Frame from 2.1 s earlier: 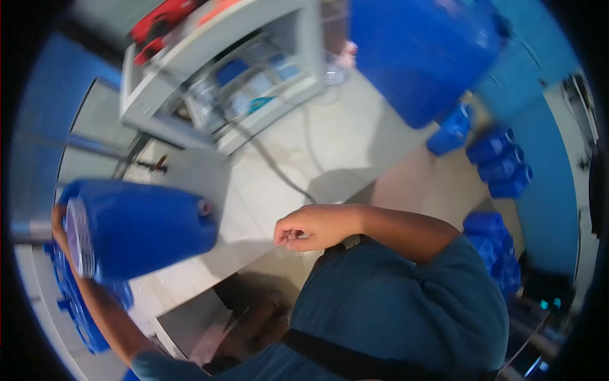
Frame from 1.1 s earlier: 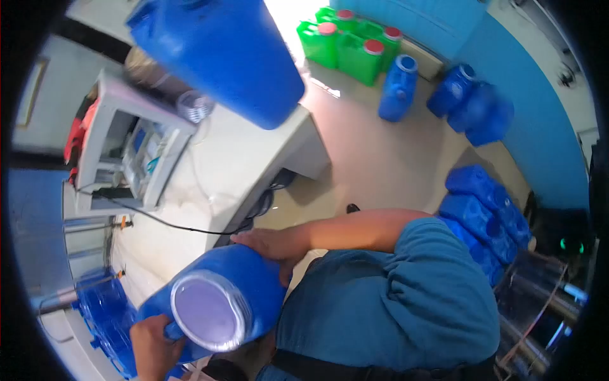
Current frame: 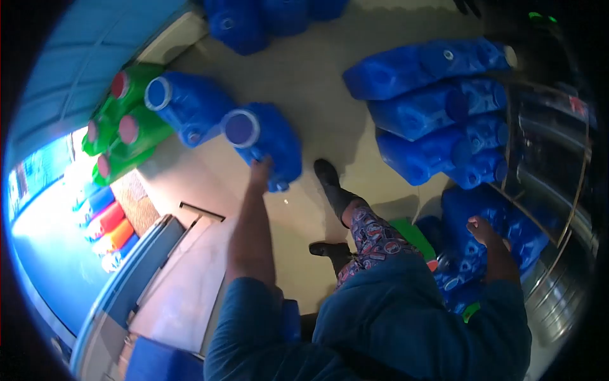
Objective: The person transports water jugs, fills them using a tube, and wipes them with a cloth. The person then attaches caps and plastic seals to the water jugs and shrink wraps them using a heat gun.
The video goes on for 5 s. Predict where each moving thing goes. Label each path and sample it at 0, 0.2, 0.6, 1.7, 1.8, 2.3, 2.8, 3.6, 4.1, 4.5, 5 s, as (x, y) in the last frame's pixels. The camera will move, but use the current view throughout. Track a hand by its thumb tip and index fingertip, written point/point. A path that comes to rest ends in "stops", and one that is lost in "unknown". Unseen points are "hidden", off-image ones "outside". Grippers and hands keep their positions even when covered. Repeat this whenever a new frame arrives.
blue water jug with purple cap: (265, 145) (237, 79) stops
blue water jug with red spigot: (481, 97) (481, 97) (481, 97) (481, 97) (481, 97) (481, 97) (481, 97) (481, 97) (481, 97) (479, 94) (530, 124)
round blue jug cap: hidden hidden (496, 96) (496, 96) (496, 96) (496, 96) (496, 96) (496, 96) (496, 96) (498, 95) (550, 137)
left hand: (270, 155)/(267, 156) (245, 148)/(237, 141) (222, 257)/(216, 248) (282, 120)/(283, 102) (298, 120)/(297, 102) (388, 108)/(380, 89) (329, 61)/(325, 51) (266, 51)/(266, 40) (278, 69)/(277, 58) (238, 113)/(232, 103) (292, 145)/(285, 128)
right hand: (467, 225)/(470, 220) (447, 231)/(448, 230) (381, 218)/(381, 210) (357, 278)/(359, 276) (369, 272)/(370, 270) (441, 203)/(438, 201) (440, 147)/(438, 148) (430, 105)/(434, 124) (470, 106)/(479, 117) (484, 90)/(485, 104) (534, 148)/(534, 152)

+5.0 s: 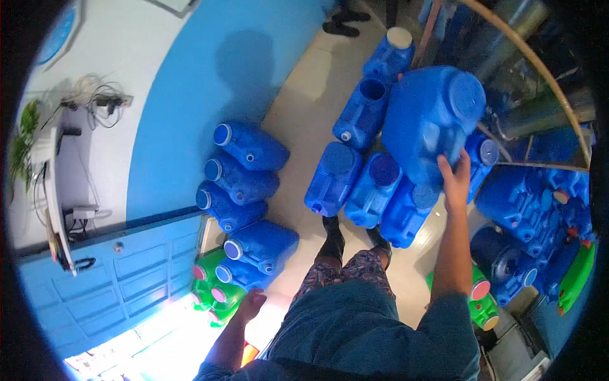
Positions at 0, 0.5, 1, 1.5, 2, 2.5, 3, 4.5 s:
blue water jug with red spigot: (430, 124) (348, 188) outside outside outside outside outside outside
round blue jug cap: (465, 96) (309, 202) outside hidden hidden hidden outside outside
left hand: (265, 299)/(262, 291) (294, 339)/(287, 331) outside outside unknown
right hand: (442, 157)/(459, 146) (393, 226)/(402, 207) outside outside unknown

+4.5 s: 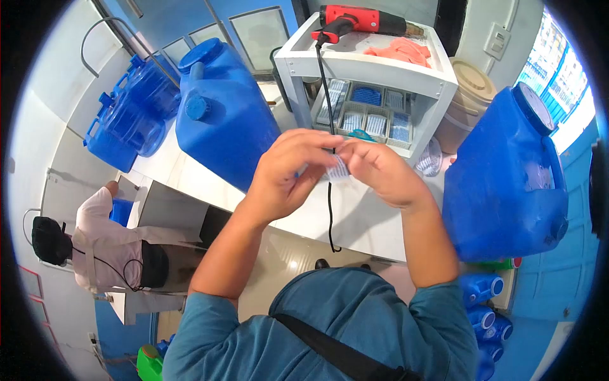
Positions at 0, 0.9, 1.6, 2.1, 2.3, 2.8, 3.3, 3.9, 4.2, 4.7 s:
blue water jug with red spigot: (226, 119) (226, 119) (226, 119) (226, 119) (226, 119) (226, 119) (226, 119) (226, 119) (218, 123) (210, 134)
round blue jug cap: (202, 53) (202, 53) (202, 53) (202, 53) (202, 53) (202, 53) (202, 53) (202, 53) (204, 51) (188, 94)
red and black heat gun: (360, 21) (358, 22) outside (424, 84) (406, 136) (366, 153) (396, 64) (363, 13) (355, 19) (358, 25)
clear printed plastic seal: (338, 169) (180, 113) (200, 108) (200, 112) (196, 114) (196, 114) (196, 114) (196, 114) (211, 106) hidden
left hand: (318, 162)/(328, 161) (172, 117)/(170, 113) (207, 112)/(184, 97) (200, 124)/(194, 91) (188, 133)/(186, 83) (177, 142)/(183, 81) (200, 123)/(174, 107) (191, 87)/(169, 68) (206, 71)/(196, 79) (152, 92)/(153, 84)
right hand: (342, 163)/(341, 169) (323, 13)/(341, 33) outside (405, 153)/(396, 101) (392, 207)/(383, 163) (349, 230)/(341, 189) (378, 99)/(354, 87) (333, 22)/(356, 20) (295, 17)/outside (288, 183)/(281, 170)

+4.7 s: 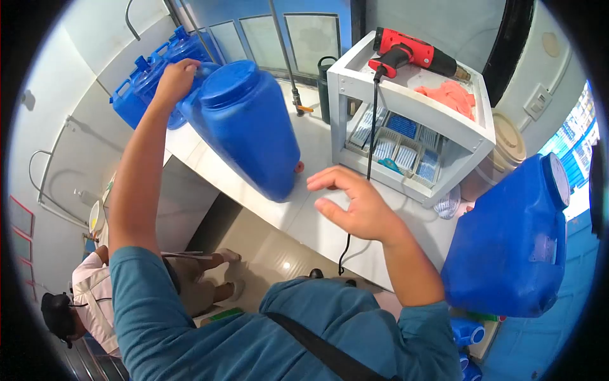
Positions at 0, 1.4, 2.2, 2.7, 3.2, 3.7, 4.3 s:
blue water jug with red spigot: (245, 129) (233, 112) (233, 73) (251, 122) (258, 116) (250, 108) (250, 108)
round blue jug cap: (229, 81) (320, 159) (320, 185) (315, 155) (321, 120) (309, 162) (327, 190)
clear printed plastic seal: hidden (258, 125) (238, 40) hidden hidden hidden hidden
left hand: (195, 71)/(198, 62) (301, 154)/(297, 143) (270, 88)/(265, 76) (227, 49)/(228, 64) (254, 169)/(220, 142) (250, 162)/(247, 164) (291, 157)/(290, 160)
right hand: (320, 204)/(316, 189) (298, 164)/(332, 140) (315, 183)/(335, 164) (310, 149)/(318, 143) (310, 117)/(319, 118) (302, 170)/(313, 150) (410, 156)/(411, 154)

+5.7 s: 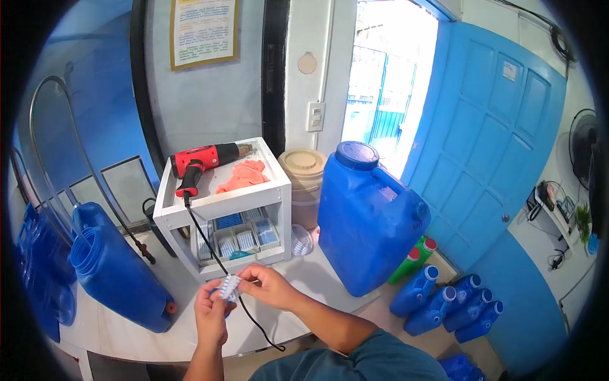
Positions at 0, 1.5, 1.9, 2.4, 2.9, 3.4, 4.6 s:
red and black heat gun: (203, 160) (202, 157) (218, 215) (207, 285) (210, 286) (208, 290) (203, 177)
clear printed plastic seal: (229, 288) (172, 308) stops
left hand: (221, 293)/(218, 282) (173, 308)/(169, 314) (181, 308)/(165, 310) (178, 310)/(166, 309) (179, 309)/(166, 310) (183, 317)/(171, 315) (217, 344)/(202, 321)
right hand: (239, 284)/(241, 285) (187, 144)/(188, 152) (220, 261)/(206, 237) (223, 306)/(216, 300) (224, 301)/(218, 299) (223, 305)/(216, 303) (199, 205)/(199, 189)

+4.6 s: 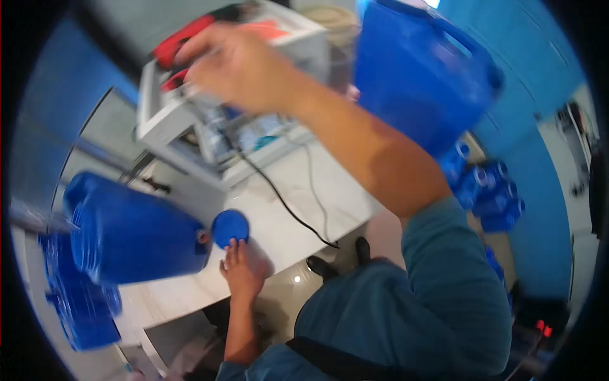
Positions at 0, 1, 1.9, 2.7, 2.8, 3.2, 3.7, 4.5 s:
blue water jug with sealed blue cap: (453, 164) (453, 164) (459, 158) (431, 128) (428, 120) (395, 99) (370, 61) (326, 46)
left hand: (263, 264)/(240, 242) (490, 191)/(489, 184) (466, 158)/(462, 162) (441, 130)/(439, 130) (437, 120)/(436, 120) (403, 99)/(402, 101) (374, 60)/(373, 61) (326, 44)/(324, 45)
right hand: (190, 86)/(186, 63) (495, 195)/(493, 193) (472, 187)/(475, 188) (468, 188)/(469, 192) (476, 181)/(476, 184) unknown

